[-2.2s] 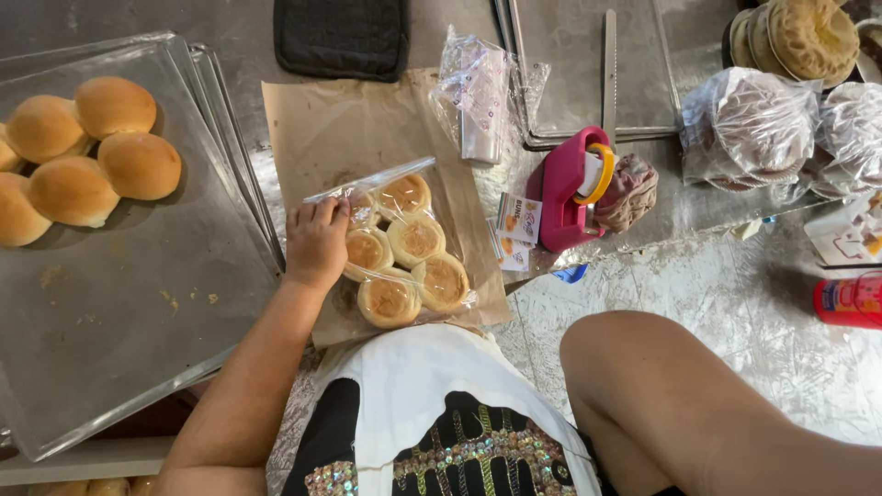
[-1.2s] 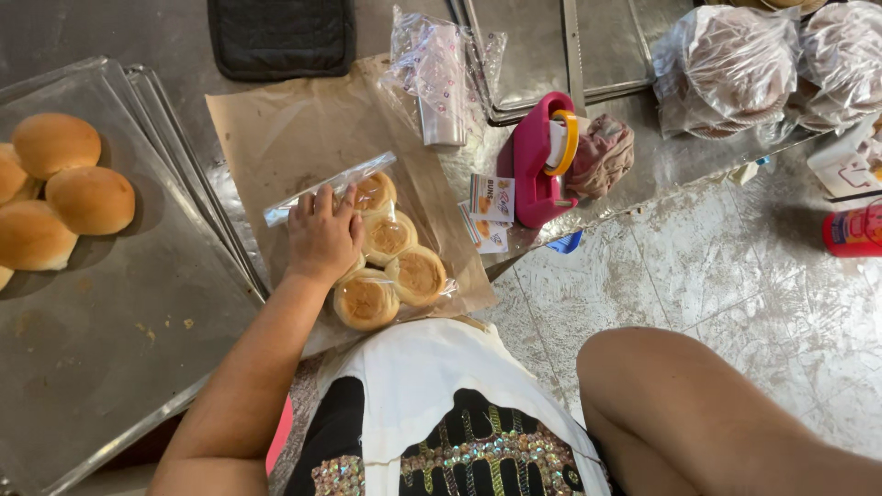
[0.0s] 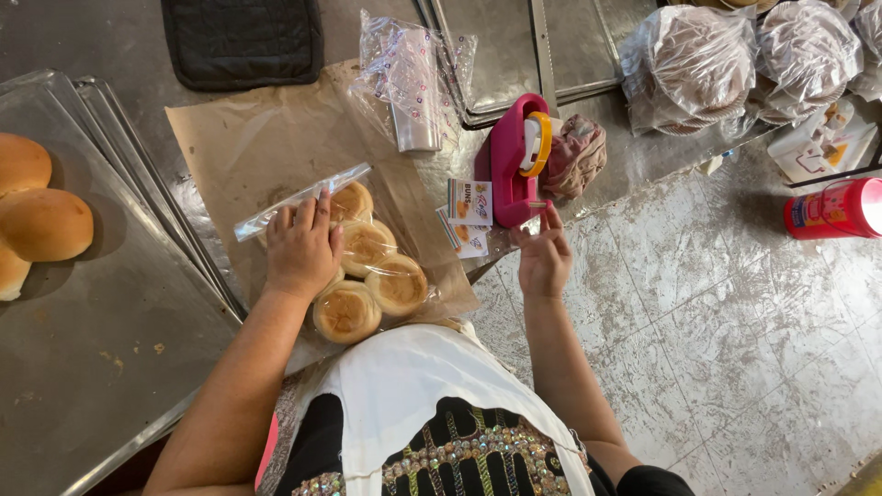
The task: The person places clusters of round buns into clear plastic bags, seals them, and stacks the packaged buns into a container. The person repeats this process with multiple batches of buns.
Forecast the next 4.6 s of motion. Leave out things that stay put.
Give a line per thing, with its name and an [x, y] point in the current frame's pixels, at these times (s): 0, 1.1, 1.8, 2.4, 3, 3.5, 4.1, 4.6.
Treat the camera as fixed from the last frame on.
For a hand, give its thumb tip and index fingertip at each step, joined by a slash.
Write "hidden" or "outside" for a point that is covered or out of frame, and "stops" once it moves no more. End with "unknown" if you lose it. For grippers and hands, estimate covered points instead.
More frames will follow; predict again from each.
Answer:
left hand: [341, 230]/[325, 191] [351, 240]/[332, 206] [349, 235]/[333, 207] [323, 184]/[324, 187] [305, 244]/[281, 206] [294, 248]/[253, 216] [307, 246]/[282, 217] [309, 243]/[281, 218]
right hand: [535, 234]/[540, 239] [357, 166]/[358, 156] [356, 196]/[372, 183] [348, 204]/[368, 185] [338, 237]/[335, 187] [414, 225]/[413, 191] [550, 190]/[539, 192] [534, 236]/[538, 245]

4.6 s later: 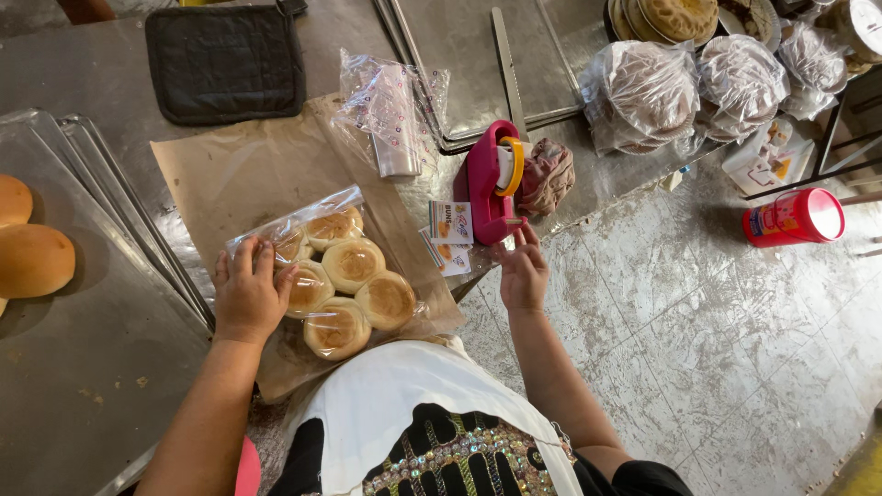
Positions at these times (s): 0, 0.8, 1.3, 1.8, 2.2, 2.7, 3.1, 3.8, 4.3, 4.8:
clear plastic bag of six round buns: [328, 273] [316, 289] [313, 296] [323, 291] [320, 291] [326, 286] [323, 287] [316, 295] [318, 292] [148, 435]
left hand: [296, 268]/[268, 245] [301, 274]/[265, 243] [306, 281]/[276, 244] [305, 278]/[279, 246] [294, 272]/[274, 240] [280, 233]/[286, 226] [283, 226]/[289, 211] [290, 258]/[268, 227] [280, 323]/[263, 311] outside/[108, 445]
right hand: [512, 251]/[515, 259] [416, 256]/[412, 252] [289, 199]/[303, 179] [301, 222]/[316, 205] [297, 229]/[314, 207] [295, 230]/[309, 206] [300, 261]/[294, 247] [305, 274]/[299, 235] [349, 270]/[370, 218] [213, 402]/[194, 333]

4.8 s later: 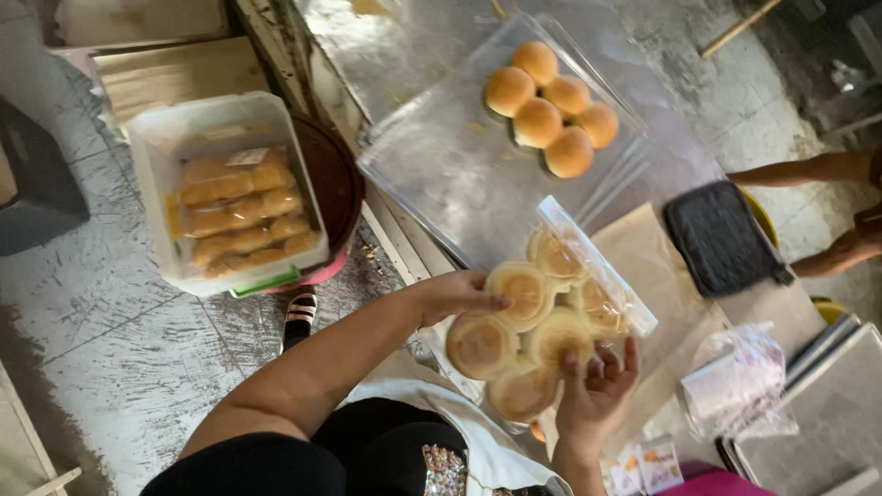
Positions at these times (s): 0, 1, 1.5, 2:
clear plastic bag of six round buns: [543, 320] [203, 130] [218, 177] [219, 184]
left hand: [508, 303]/[517, 287] [193, 143]/[207, 119] [208, 177]/[234, 172] [243, 174]/[244, 174]
right hand: [570, 356]/[629, 339] [256, 211]/[255, 199] [244, 215]/[234, 209] [256, 229]/[251, 219]

